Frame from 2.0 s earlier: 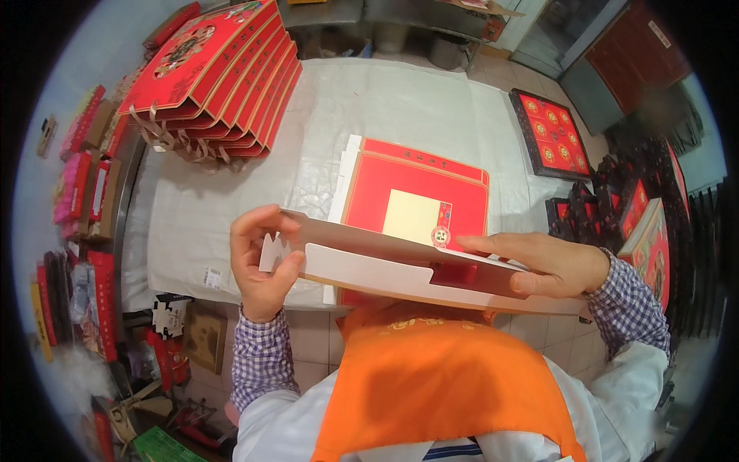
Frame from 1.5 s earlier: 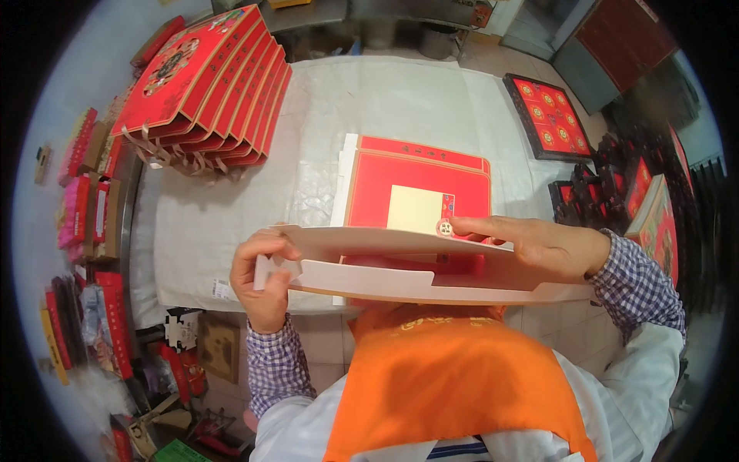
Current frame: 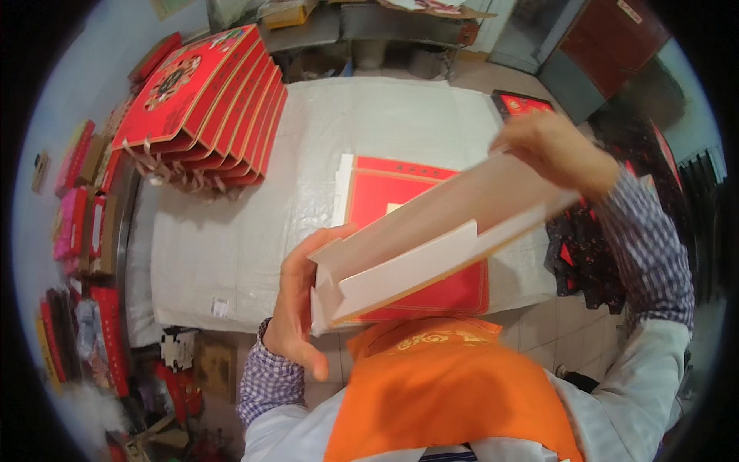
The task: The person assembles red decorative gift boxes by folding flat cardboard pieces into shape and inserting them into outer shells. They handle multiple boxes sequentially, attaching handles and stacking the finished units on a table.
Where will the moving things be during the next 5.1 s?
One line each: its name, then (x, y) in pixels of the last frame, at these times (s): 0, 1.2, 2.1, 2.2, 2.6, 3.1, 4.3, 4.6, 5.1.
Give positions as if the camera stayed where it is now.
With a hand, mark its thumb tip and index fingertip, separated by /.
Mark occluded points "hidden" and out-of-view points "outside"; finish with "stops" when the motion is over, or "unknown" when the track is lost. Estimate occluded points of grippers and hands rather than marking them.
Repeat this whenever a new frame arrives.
red cardboard gift box: (427, 245) (487, 273) (473, 278) (474, 280) (467, 276) (452, 271) (449, 281) (450, 276) (443, 273)
left hand: (332, 382)/(326, 228) (412, 221)/(409, 201) (424, 273)/(416, 264) (425, 281)/(421, 265) (420, 278)/(427, 253) (435, 303)/(433, 262) (305, 286)/(302, 270) (303, 285)/(308, 271) (322, 293)/(320, 273)
right hand: (512, 152)/(503, 150) (513, 271)/(505, 262) (520, 273)/(532, 270) (517, 278)/(527, 272) (513, 280)/(512, 268) (507, 286)/(498, 255) (489, 312)/(466, 278) (488, 312)/(466, 282) (485, 318)/(464, 279)

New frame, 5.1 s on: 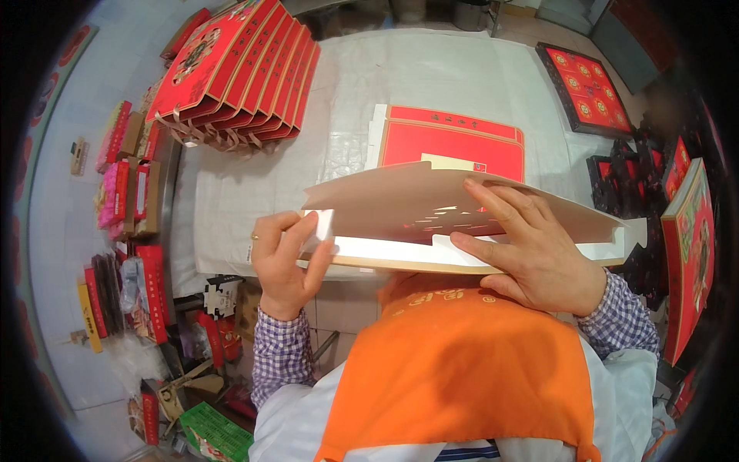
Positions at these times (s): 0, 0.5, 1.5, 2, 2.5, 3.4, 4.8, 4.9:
red cardboard gift box: (445, 225) (489, 218) (506, 233) (505, 230) (507, 218) (499, 222) (495, 251) (496, 247)
left hand: (319, 237)/(315, 217) (343, 233)/(345, 207) (330, 226)/(341, 176) (335, 222)/(348, 164) (340, 239)/(360, 184) (345, 246)/(346, 194) (396, 256)/(397, 205) (399, 257)/(400, 207)
right hand: (491, 284)/(467, 235) (576, 282)/(588, 257) (610, 235)/(619, 226) (611, 233)/(617, 220) (605, 193)/(616, 190) (607, 206)/(619, 167) (580, 255)/(566, 223) (578, 253)/(562, 224)

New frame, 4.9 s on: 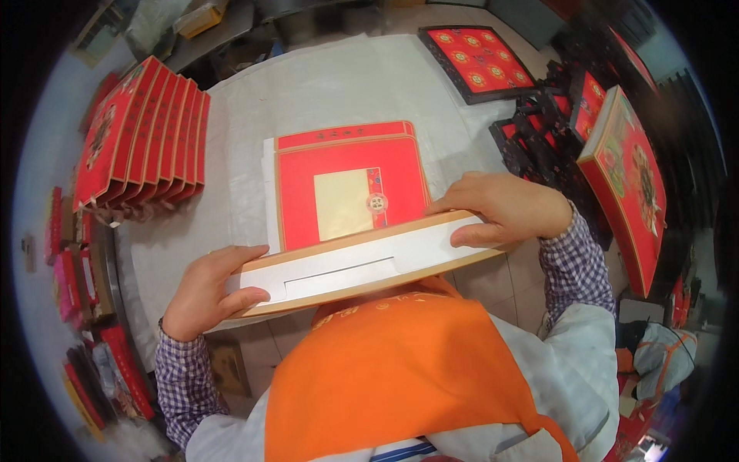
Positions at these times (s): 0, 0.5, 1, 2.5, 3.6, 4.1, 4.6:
red cardboard gift box: (356, 263) (361, 265) (366, 269) (365, 268) (352, 283) (265, 309) (266, 325)
left hand: (268, 298)/(261, 252) (267, 288)/(260, 250) (273, 291)/(264, 252) (280, 295)/(263, 248) (191, 278)/(214, 260) (194, 324)/(207, 291) (229, 335)/(223, 307)
right hand: (457, 241)/(434, 215) (450, 230)/(436, 200) (450, 235)/(441, 210) (449, 238)/(422, 199) (490, 203)/(469, 205) (275, 318)/(263, 276) (267, 318)/(257, 292)

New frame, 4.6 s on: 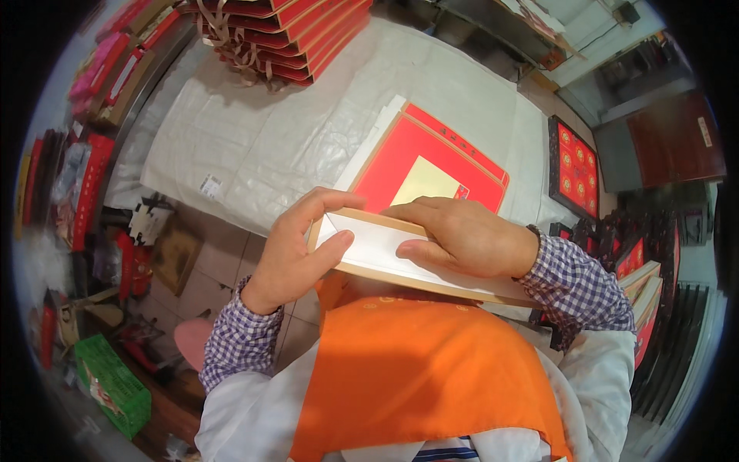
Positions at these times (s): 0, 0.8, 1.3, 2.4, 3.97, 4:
red cardboard gift box: (398, 254) (407, 262) (413, 263) (415, 244) (439, 166) (443, 167)
left hand: (344, 237)/(357, 204) (349, 253)/(350, 193) (359, 287)/(351, 175) (337, 284)/(314, 206) (391, 185)/(383, 195) (398, 193)/(389, 202)
right hand: (408, 248)/(395, 217) (400, 250)/(400, 203) (425, 261)/(404, 219) (450, 287)/(425, 218) (439, 348)/(439, 348) (431, 369)/(430, 369)

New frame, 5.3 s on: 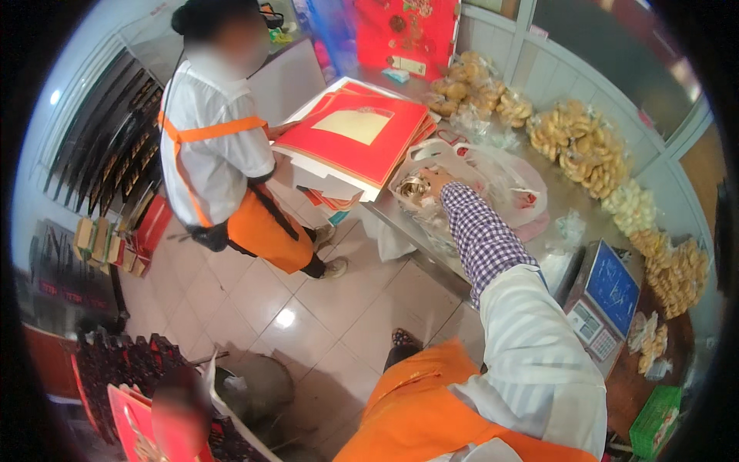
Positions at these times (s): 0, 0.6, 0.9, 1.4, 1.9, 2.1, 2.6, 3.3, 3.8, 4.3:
bunch of gold ribbon handles: (416, 188) (477, 164) (491, 89) (329, 326) outside outside outside outside stops
left hand: (346, 418)/(354, 417) (366, 403)/(374, 400) (388, 405)/(393, 402) (430, 431)/(431, 424) outside outside/(475, 461) outside outside outside outside
right hand: (434, 188)/(430, 173) (493, 133)/(488, 130) (500, 57)/(493, 54) (299, 364)/(300, 360) outside outside outside outside outside outside

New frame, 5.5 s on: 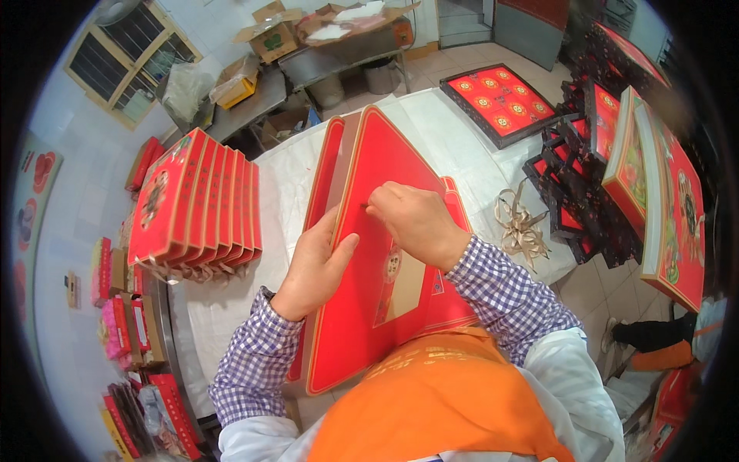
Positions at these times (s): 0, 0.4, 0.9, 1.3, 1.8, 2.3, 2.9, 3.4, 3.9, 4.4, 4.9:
red cardboard gift box: (367, 254) (393, 255) (420, 262) (445, 268) (441, 267) (437, 267) (437, 259) (426, 255) (435, 243) (417, 253) (399, 251)
single gold ribbon handle: (423, 283) (452, 291) (461, 291) (474, 285) (459, 263) (455, 251) (453, 243) (439, 238) (448, 227) (489, 219) (522, 212)
left hand: (359, 237)/(357, 205) (379, 243)/(385, 197) (395, 244)/(414, 193) (422, 246)/(434, 198) (430, 206)/(436, 209) (418, 186)/(423, 194) (415, 178)/(417, 184) (413, 160)/(413, 165) (436, 253)/(423, 250) (391, 260)/(380, 265) (339, 299)/(335, 299)
right hand: (373, 211)/(382, 206) (399, 212)/(408, 207) (431, 219)/(429, 211) (440, 210)/(443, 207) (442, 204)/(454, 205) (451, 197)/(452, 192) (445, 179)/(433, 168) (441, 188)/(428, 172) (459, 202)/(461, 165) (562, 264)/(559, 269) (622, 268)/(618, 256)

